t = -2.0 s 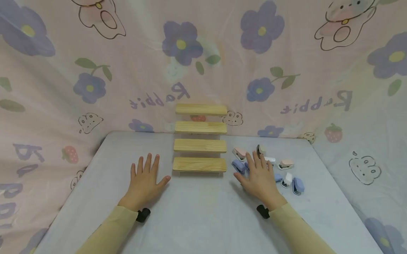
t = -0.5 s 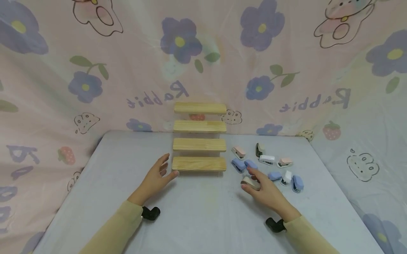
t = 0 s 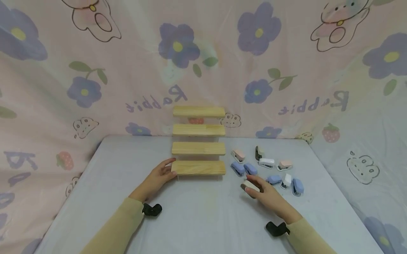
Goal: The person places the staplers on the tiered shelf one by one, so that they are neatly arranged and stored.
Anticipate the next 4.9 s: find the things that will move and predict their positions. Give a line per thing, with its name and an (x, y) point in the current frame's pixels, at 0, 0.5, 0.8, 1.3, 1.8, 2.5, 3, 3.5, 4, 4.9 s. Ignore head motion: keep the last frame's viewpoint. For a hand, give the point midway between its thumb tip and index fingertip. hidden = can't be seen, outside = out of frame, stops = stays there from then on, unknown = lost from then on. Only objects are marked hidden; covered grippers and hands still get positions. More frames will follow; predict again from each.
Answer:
cream and olive mini stapler: (251, 187) (249, 190) (250, 190) (249, 191) (247, 190) (247, 188) (233, 175) (226, 154) (217, 138) (193, 109)
right hand: (249, 184) (249, 188) (251, 190) (250, 190) (249, 190) (247, 186) (234, 173) (227, 154) (218, 137) (194, 108)

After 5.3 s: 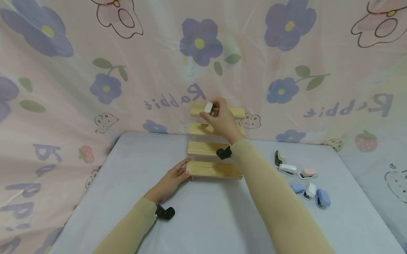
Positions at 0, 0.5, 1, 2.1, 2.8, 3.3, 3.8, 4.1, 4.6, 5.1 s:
right hand: (208, 108) (206, 109) (205, 108) (203, 107) (241, 135) (260, 156) (269, 165) (275, 167) (284, 164) (286, 164)

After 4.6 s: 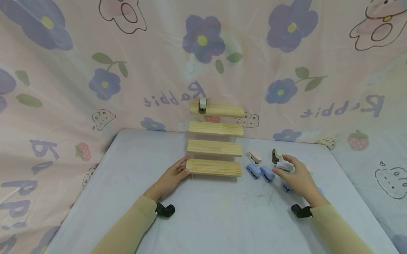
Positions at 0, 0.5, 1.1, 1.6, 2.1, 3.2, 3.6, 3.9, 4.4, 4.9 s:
white mini stapler: (286, 167) (284, 166) (281, 170) (279, 170) (282, 166) (244, 127) (231, 114) (224, 107) (221, 107) (221, 106)
right hand: (282, 163) (284, 163) (282, 170) (281, 169) (283, 164) (246, 127) (232, 112) (225, 105) (221, 105) (220, 104)

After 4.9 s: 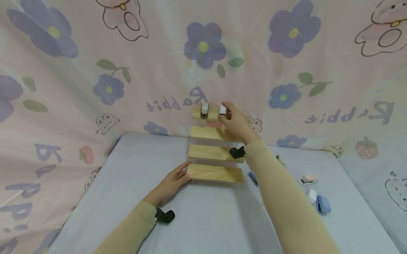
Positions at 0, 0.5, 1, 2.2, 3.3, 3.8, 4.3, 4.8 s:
blue mini stapler: (268, 181) (268, 181) (268, 181) (268, 181) (268, 181) (269, 181) (270, 178) (270, 166)
right hand: (222, 109) (225, 107) (229, 112) (268, 170) (267, 180) (268, 181) (271, 177) (272, 164)

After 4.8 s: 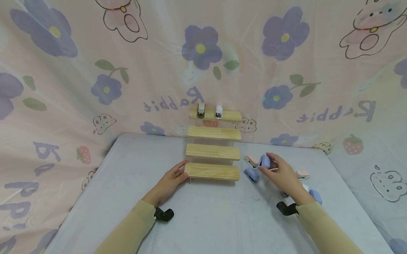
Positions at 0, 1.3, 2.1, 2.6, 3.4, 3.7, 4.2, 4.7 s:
blue mini stapler: (265, 162) (241, 117) (237, 112) stops
right hand: (266, 161) (241, 115) (234, 110) (233, 110) (234, 110) (234, 110) (241, 110) (251, 146)

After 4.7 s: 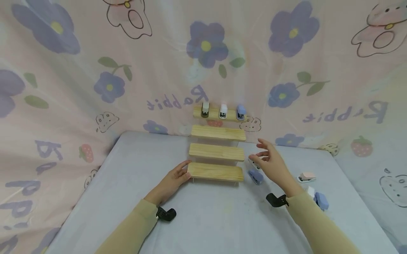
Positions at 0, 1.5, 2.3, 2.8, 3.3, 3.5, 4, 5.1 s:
blue mini stapler: (256, 176) (256, 176) (255, 175) (255, 177) (256, 179) (257, 180) (259, 168) (240, 143)
right hand: (256, 147) (259, 175) (257, 172) (255, 175) (257, 178) (258, 178) (260, 167) (240, 142)

